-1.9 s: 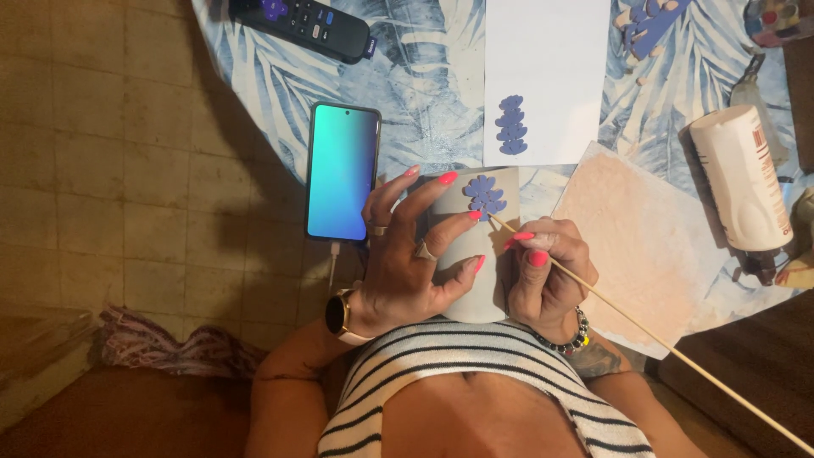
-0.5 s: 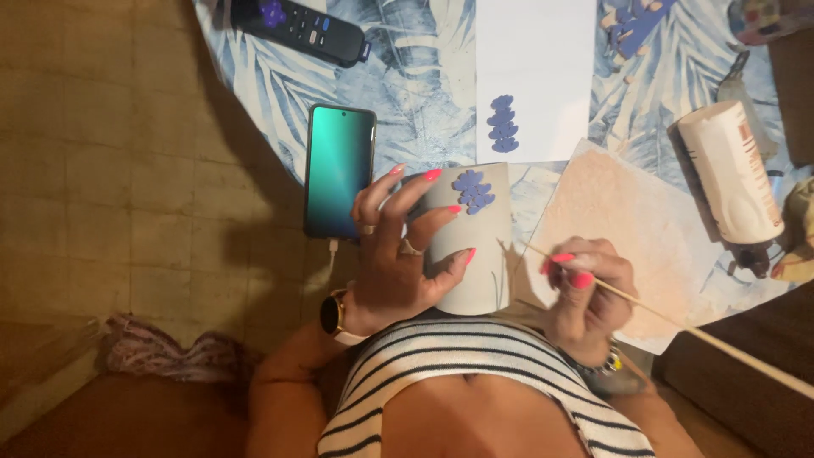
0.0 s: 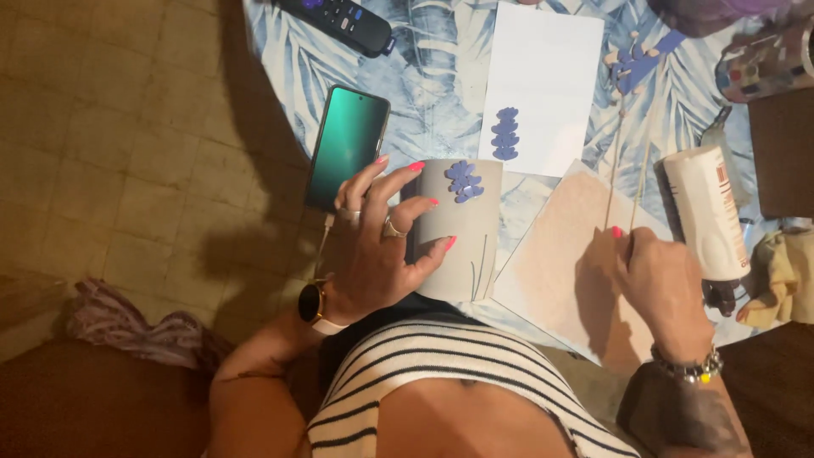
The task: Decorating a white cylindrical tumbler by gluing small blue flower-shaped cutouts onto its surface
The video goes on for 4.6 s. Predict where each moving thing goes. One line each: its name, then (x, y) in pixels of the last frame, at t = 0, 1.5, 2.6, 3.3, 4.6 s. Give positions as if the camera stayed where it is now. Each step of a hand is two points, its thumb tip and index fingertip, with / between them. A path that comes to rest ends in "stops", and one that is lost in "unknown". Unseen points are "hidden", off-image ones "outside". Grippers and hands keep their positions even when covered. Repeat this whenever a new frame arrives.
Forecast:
thin wooden skewer: (642, 165) (644, 147) hidden (676, 122) (673, 125)
left hand: (450, 231)/(426, 203) (461, 78)/(485, 75) (486, 68)/(499, 68) (488, 83)/(498, 94) (497, 94)/(497, 105)
right hand: (621, 234)/(637, 258) (622, 201)/(646, 216) (790, 301)/(763, 295) (578, 117)/(564, 118) (561, 118)/(544, 136)

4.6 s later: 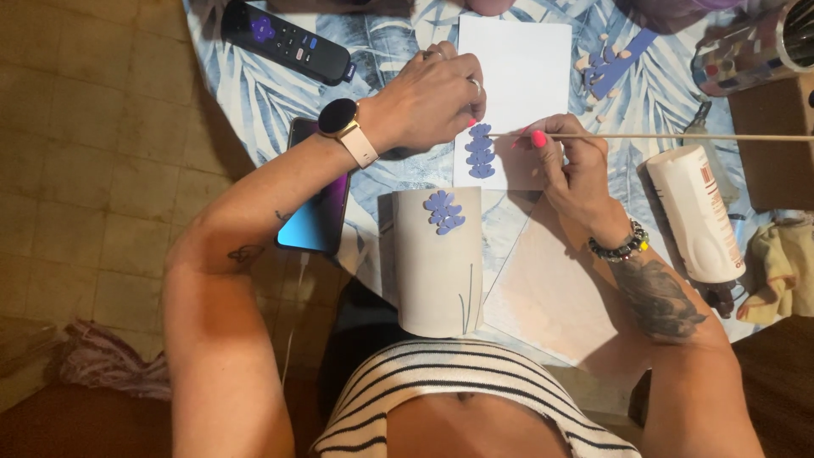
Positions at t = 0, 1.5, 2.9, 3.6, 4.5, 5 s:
thin wooden skewer: (655, 136) (553, 64) stops
small blue petal cutout: (481, 129) (481, 129) (480, 126) (479, 127) (578, 204) (611, 366)
left hand: (471, 112)/(472, 122) (452, 112)/(460, 113) (450, 116)/(452, 116) (448, 114)/(453, 115) (560, 217)/(570, 196) (640, 412)/(617, 396)
right hand: (538, 135)/(523, 152) (536, 124)/(533, 113) (490, 132)/(473, 119) (484, 133)/(475, 117) (592, 225)/(603, 215) (631, 387)/(647, 405)

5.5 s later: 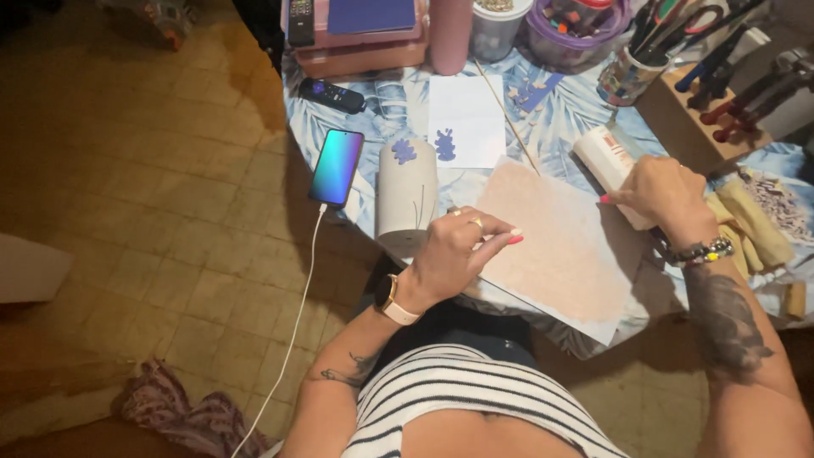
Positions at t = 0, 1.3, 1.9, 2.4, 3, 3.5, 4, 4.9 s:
white glue bottle with dark nozzle: (613, 170) (703, 221) (703, 230) (704, 238) (709, 245) (706, 246) (722, 168) (606, 158)
small blue petal cutout: (516, 233) (503, 227) (506, 231) (505, 232) (505, 233) (508, 235) (511, 233) (431, 201)
left hand: (517, 236)/(509, 232) (497, 216)/(489, 223) (500, 215)/(491, 225) (486, 208)/(487, 227) (486, 211)/(489, 227) (481, 210)/(492, 228) (510, 227)/(494, 232) (427, 198)/(422, 198)
right hand: (602, 198)/(643, 189) (683, 230)/(727, 161) (667, 257)/(713, 192) (660, 269)/(719, 200) (667, 269)/(749, 208) (665, 276)/(722, 214) (641, 182)/(681, 146) (469, 209)/(457, 211)

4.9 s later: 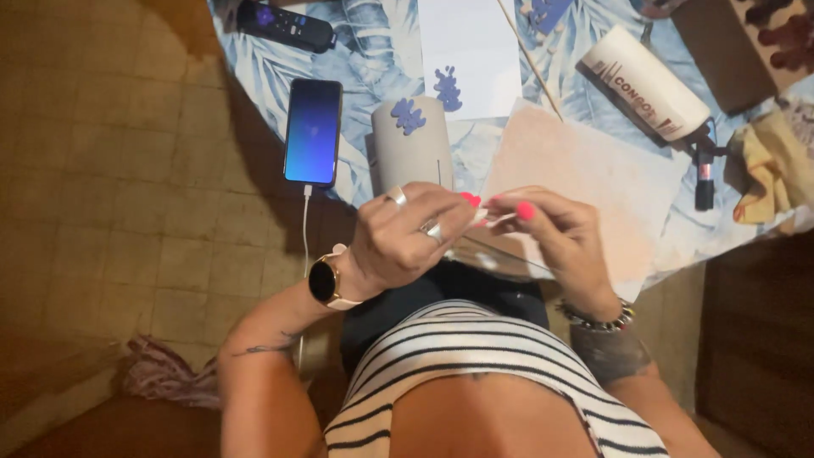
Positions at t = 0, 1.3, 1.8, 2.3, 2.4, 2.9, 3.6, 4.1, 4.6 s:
small blue petal cutout: (482, 215) hidden (425, 141) (415, 127) stops
left hand: (478, 214)/(468, 211) (450, 228)/(455, 209) (421, 223)/(407, 176) (412, 211)/(406, 167) (414, 210)/(407, 166) (417, 204)/(409, 165) (411, 203)/(405, 164) stops
right hand: (518, 207)/(497, 204) (481, 230)/(474, 231) (425, 151)/(429, 134) (421, 133)/(422, 119) (423, 132)/(423, 118) (420, 131)/(418, 117) (417, 131)/(417, 114) (415, 133)/(426, 120) (422, 133)/(422, 126)

